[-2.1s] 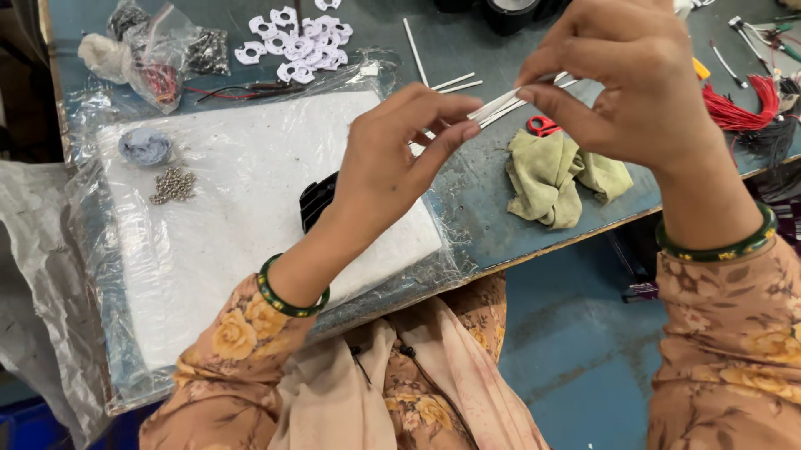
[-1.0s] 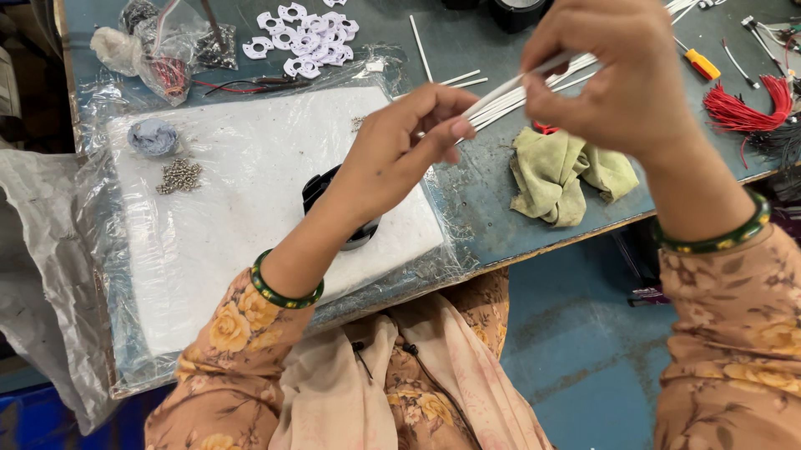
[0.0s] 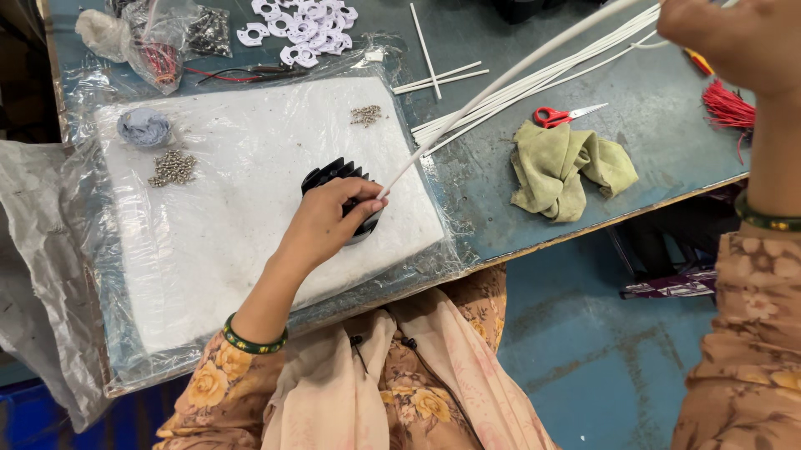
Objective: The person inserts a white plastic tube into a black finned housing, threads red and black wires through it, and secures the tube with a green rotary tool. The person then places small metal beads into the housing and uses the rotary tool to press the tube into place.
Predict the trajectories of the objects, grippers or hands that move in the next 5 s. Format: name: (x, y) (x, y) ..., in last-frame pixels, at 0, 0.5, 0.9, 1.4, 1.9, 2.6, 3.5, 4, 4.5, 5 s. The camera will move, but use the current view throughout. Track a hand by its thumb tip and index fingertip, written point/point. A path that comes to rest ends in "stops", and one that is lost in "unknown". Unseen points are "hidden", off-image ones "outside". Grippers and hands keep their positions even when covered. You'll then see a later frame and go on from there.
long white plastic tube: (532, 59) (545, 102) (554, 133) (564, 168) (562, 190) (554, 178) (493, 153) (499, 113) (470, 103) (481, 115)
red-handled scissors: (563, 116) (563, 116) (563, 116) (563, 116) (563, 116) (563, 116) (563, 116) (571, 117) (551, 112) (681, 142)
left hand: (379, 206)/(382, 193) (370, 201)/(365, 164) (352, 173)/(322, 126) (517, 144)/(505, 137) (490, 181)/(492, 191) (485, 184)/(482, 191) (447, 155)/(453, 149) (436, 148)/(442, 142) (422, 143)/(431, 134) (433, 140)/(439, 144)

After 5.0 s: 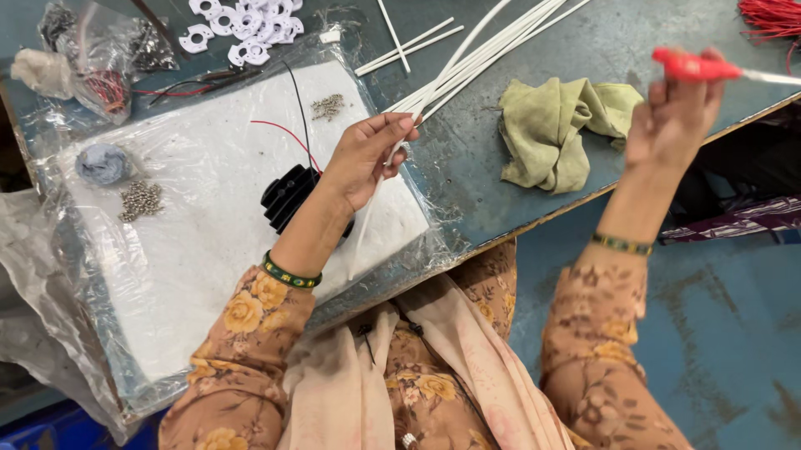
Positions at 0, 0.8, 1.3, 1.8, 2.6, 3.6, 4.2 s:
long white plastic tube: (432, 90) (520, 151) (525, 148) (570, 78) stops
short white plastic tube: hidden hidden hidden (361, 182) (440, 104) (627, 97) (708, 82)
red-handled scissors: (720, 70) (461, 235) (456, 229) (499, 158) (472, 166) stops
left hand: (404, 122)/(414, 125) (440, 194)/(435, 192) (436, 195)/(433, 192) (339, 102)/(351, 86) (263, 167)/(266, 171) (389, 202)/(403, 160) (408, 222)/(424, 194)
right hand: (715, 34)/(725, 23) (471, 289)/(445, 237) (452, 280)/(450, 245) (481, 202)/(501, 175) (395, 176)/(383, 174) (519, 140)/(516, 124) (608, 129)/(581, 121)

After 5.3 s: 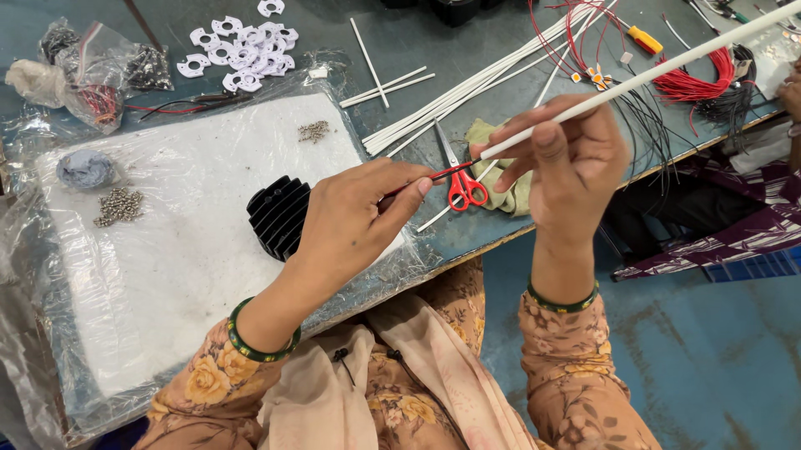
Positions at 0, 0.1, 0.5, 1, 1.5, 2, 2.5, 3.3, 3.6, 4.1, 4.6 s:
black finned housing with wires: (283, 217) (283, 217) (283, 217) (283, 217) (287, 216) (291, 214) (309, 218) (304, 205) stops
short white plastic tube: (638, 80) (633, 83) (577, 114) (526, 79) (339, 135) (303, 138) (324, 124) (289, 115) (272, 128) (281, 131) hidden
left hand: (427, 184)/(431, 173) (425, 185)/(430, 171) (432, 187)/(424, 160) (339, 225)/(337, 214) (289, 230)/(285, 198) (294, 215)/(291, 183) (296, 202)/(297, 176) (276, 222)/(223, 163) (215, 69)/(209, 45) (219, 54)/(229, 50) (240, 56)/(235, 57)
right hand: (553, 123)/(538, 116) (539, 125)/(528, 125) (457, 148)/(465, 143) (418, 141)/(422, 136) (309, 220)/(310, 207) (306, 218)/(315, 204) (309, 217)/(313, 205) (288, 194)/(282, 185) (294, 200)/(290, 193) (294, 207)/(300, 189) (306, 205)/(304, 187)

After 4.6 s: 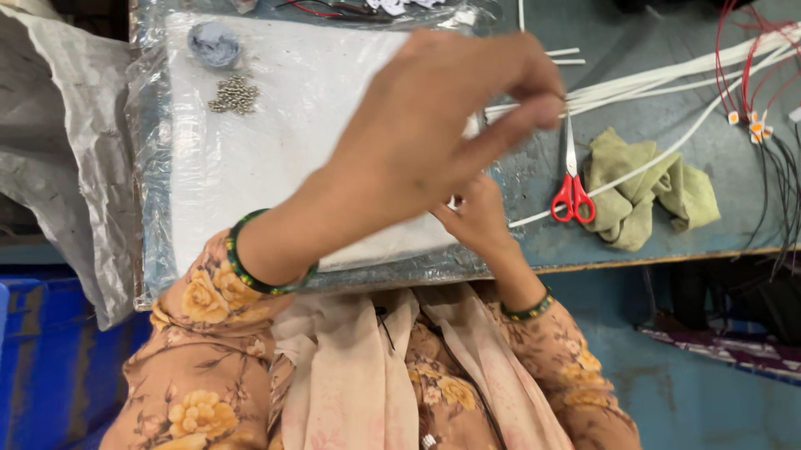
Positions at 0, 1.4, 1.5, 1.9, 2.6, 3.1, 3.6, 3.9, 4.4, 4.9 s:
black finned housing with wires: (394, 173) (394, 173) (394, 173) (394, 173) (394, 173) (415, 152) (473, 189) (448, 194) (429, 199) (425, 192)
short white plastic tube: hidden hidden hidden (392, 93) (381, 108) (386, 66) (404, 155) (369, 159) (371, 161) (363, 157)
left hand: (543, 107)/(530, 101) (492, 12)/outside (523, 22)/outside outside outside/(364, 13) (362, 11)/(375, 22) (419, 187)/(416, 160) (452, 204)/(466, 189) (459, 211)/(468, 201) (442, 194)/(454, 179)
right hand: (425, 196)/(430, 178) (408, 191)/(425, 164) (409, 196)/(426, 169) (393, 226)/(415, 177) (408, 215)/(380, 168) (459, 176)/(441, 108) (544, 193)/(479, 159) (520, 199)/(459, 177) (501, 196)/(446, 183) (497, 188)/(441, 176)

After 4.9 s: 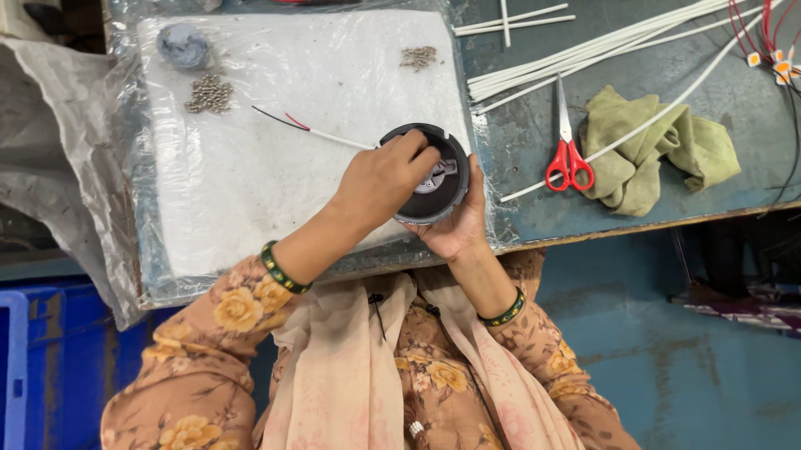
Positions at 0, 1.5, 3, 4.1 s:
black finned housing with wires: (423, 174) (418, 154) (418, 158) (441, 161)
short white plastic tube: (342, 140) (334, 129) (336, 125) (334, 115)
left hand: (422, 170)/(432, 153) (398, 151)/(403, 139) (395, 172)/(404, 152) (405, 162)/(416, 132)
right hand: (482, 159)/(426, 152) (470, 146)/(418, 144) (468, 144)/(416, 146) (484, 138)/(427, 138)

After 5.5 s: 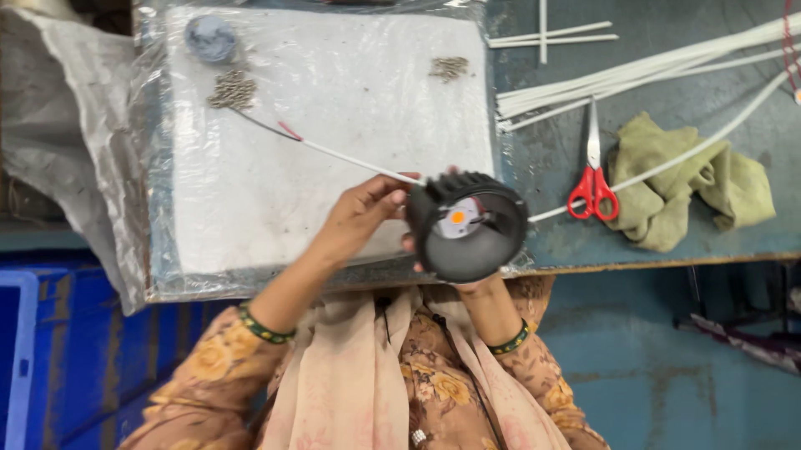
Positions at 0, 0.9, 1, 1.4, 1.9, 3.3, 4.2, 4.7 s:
black finned housing with wires: (467, 226) (418, 206) (420, 207) (425, 183) (403, 194) (391, 196) (409, 185) (407, 186)
short white plastic tube: (360, 164) (452, 109) (468, 114) (440, 124) (414, 116) (441, 144) (345, 286) (298, 139)
left hand: (395, 188)/(409, 177) (425, 150)/(446, 161) (428, 159)/(448, 170) (403, 179)/(422, 191) (389, 201)/(404, 163) (378, 238)/(382, 181) (386, 210)/(383, 207) (386, 202)/(385, 199)
right hand: (495, 207)/(428, 187) (397, 229)/(423, 186) (400, 218)/(416, 192) (397, 213)/(402, 210) (388, 212)/(390, 195) (379, 210)/(382, 197) (383, 219)/(394, 185) (383, 221)/(395, 189)

